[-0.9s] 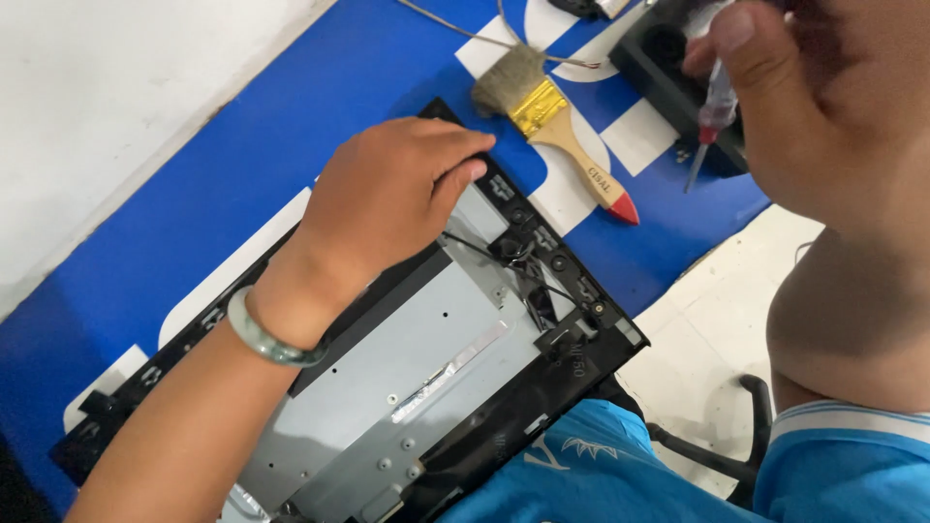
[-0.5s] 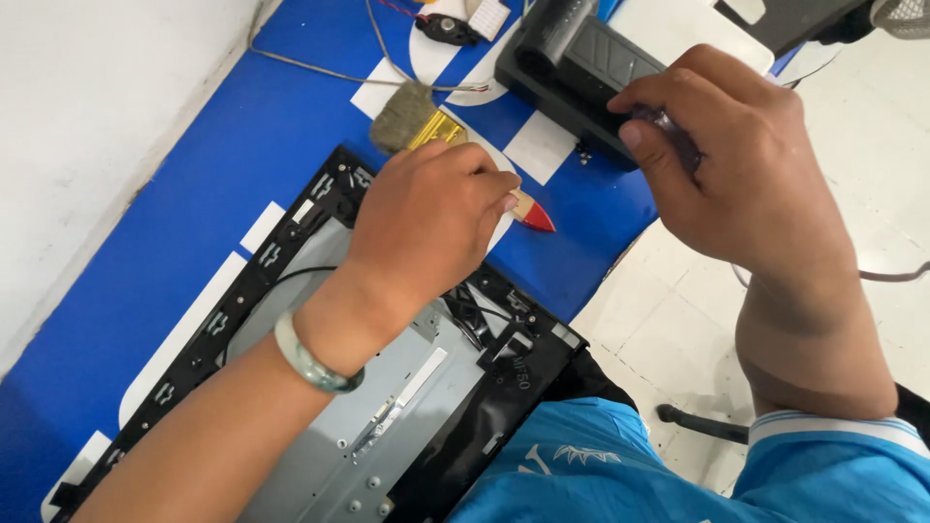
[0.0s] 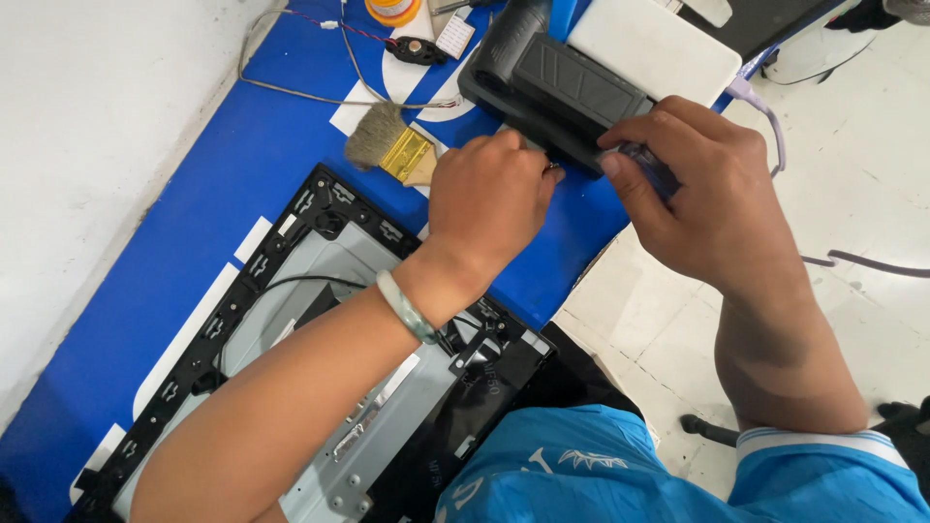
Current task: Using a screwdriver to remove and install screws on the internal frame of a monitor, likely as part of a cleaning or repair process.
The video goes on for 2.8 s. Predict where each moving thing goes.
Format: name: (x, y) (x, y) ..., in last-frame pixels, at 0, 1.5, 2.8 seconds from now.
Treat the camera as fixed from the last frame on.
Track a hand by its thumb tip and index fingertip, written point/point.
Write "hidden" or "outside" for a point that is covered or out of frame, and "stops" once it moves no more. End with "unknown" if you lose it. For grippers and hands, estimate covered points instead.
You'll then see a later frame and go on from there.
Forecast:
screwdriver with clear handle and red collar: (647, 164) (275, 222) outside
left hand: (556, 171)/(539, 177) outside outside
right hand: (608, 155)/(606, 140) (218, 185)/(270, 184) outside

